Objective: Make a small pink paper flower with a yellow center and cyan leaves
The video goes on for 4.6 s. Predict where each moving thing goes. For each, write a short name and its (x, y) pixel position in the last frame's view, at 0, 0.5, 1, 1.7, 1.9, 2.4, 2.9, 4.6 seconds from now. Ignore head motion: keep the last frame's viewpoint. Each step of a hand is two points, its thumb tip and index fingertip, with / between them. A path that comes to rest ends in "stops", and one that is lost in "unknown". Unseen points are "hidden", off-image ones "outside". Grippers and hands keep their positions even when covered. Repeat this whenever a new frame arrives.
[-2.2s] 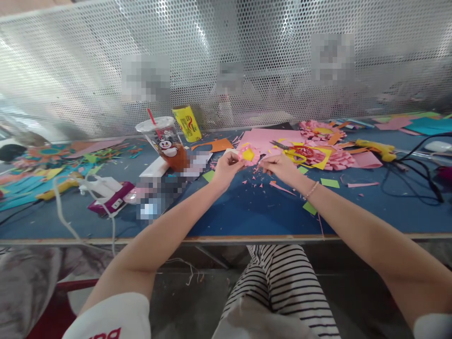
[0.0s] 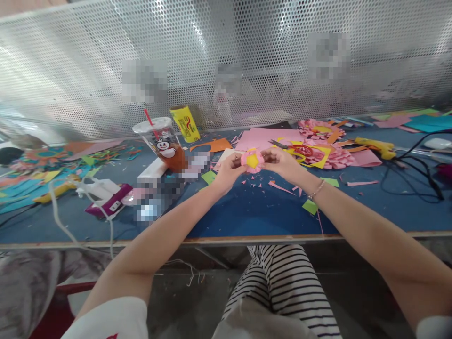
left hand: (252, 168)/(246, 163) (255, 170)/(251, 163) (251, 162)/(249, 164) (251, 162)/(249, 164) (251, 162)/(250, 162) (248, 164)/(246, 161) (248, 164)/(246, 162) (243, 164)/(237, 161)
right hand: (258, 167)/(259, 158) (258, 169)/(258, 158) (258, 172)/(256, 159) (257, 165)/(258, 154) (258, 164)/(259, 154) (258, 167)/(258, 154) (260, 166)/(258, 157) (272, 157)/(269, 141)

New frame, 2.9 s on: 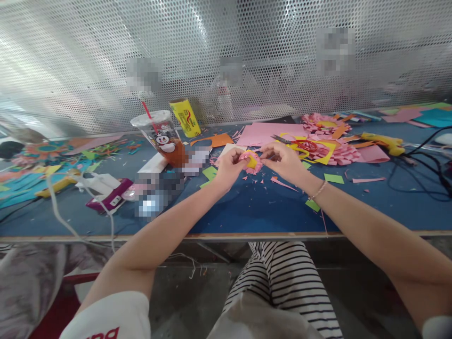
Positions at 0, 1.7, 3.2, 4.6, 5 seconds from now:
left hand: (250, 160)/(247, 157) (244, 159)/(239, 156) (252, 158)/(248, 160) (256, 166)/(255, 165) (255, 166)/(256, 167)
right hand: (263, 161)/(261, 152) (275, 153)/(272, 135) (260, 163)/(258, 157) (264, 165)/(257, 157) (264, 165)/(257, 159)

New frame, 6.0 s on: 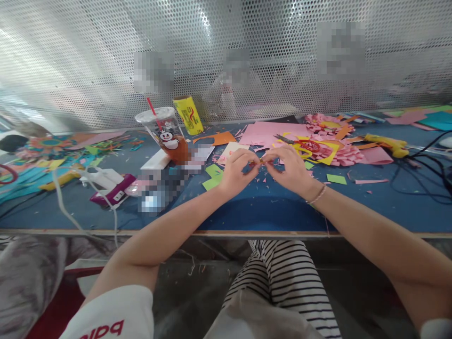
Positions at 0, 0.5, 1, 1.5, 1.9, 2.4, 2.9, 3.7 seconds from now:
small pink paper flower with yellow center: (261, 162) (256, 157) (258, 174) (256, 177) (256, 174) (257, 165) (255, 161) (243, 153)
left hand: (258, 165)/(260, 165) (253, 162)/(255, 163) (262, 179)/(259, 176) (261, 186)/(262, 173) (260, 185)/(264, 169) (261, 174)/(263, 157) (259, 163)/(254, 150) (245, 155)/(236, 148)
right hand: (267, 163)/(262, 157) (267, 164)/(263, 152) (296, 146)/(293, 143) unknown

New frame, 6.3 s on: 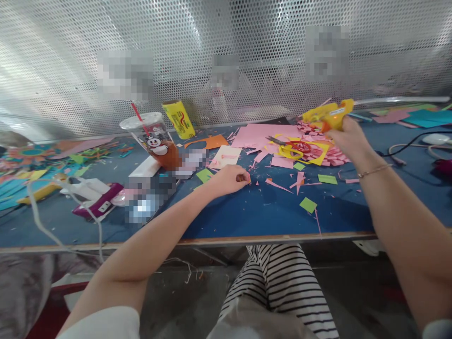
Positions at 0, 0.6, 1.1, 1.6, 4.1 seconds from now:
yellow hot glue gun: (329, 115) (274, 156) (270, 160) (270, 160) (374, 145)
left hand: (246, 183)/(248, 184) (241, 179)/(247, 179) (241, 179)/(246, 178) (243, 179)/(246, 178) (240, 176)/(236, 171)
right hand: (317, 135)/(317, 127) (277, 166)/(280, 155) (275, 169)/(278, 159) (276, 170)/(278, 164) unknown

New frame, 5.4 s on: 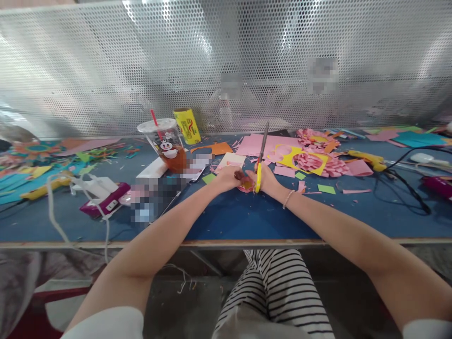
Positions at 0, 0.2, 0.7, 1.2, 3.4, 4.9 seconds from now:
small pink paper flower with yellow center: (246, 185) (246, 185) (246, 185) (246, 185) (243, 184) (248, 175)
scissors with yellow and red handles: hidden (262, 163) (265, 162) (265, 164) (260, 169) (316, 144)
left hand: (242, 184)/(243, 181) (242, 184)/(243, 180) (243, 184)/(243, 181) (247, 181)/(243, 178) (247, 181)/(245, 180) (246, 174)/(248, 171)

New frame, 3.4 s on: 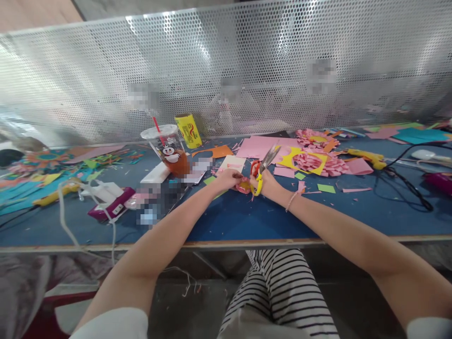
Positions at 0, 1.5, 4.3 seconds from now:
small pink paper flower with yellow center: (244, 186) (249, 177) (237, 168)
scissors with yellow and red handles: (260, 170) (315, 144) hidden
left hand: (247, 183)/(245, 182) (247, 176)/(248, 173) (247, 166)/(241, 165)
right hand: (252, 178)/(255, 173) (310, 150)/(319, 143) unknown

